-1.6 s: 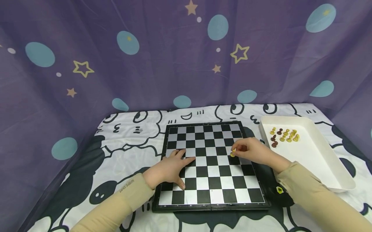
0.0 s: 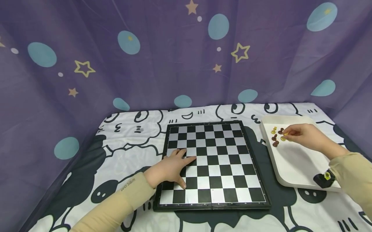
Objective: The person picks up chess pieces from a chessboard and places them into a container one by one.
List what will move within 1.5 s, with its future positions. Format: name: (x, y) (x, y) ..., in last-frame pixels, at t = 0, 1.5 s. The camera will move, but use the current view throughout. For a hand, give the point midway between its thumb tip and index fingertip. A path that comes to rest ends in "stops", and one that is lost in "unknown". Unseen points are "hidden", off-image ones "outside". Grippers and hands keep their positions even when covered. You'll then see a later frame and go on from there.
right hand: (279, 136) (279, 144)

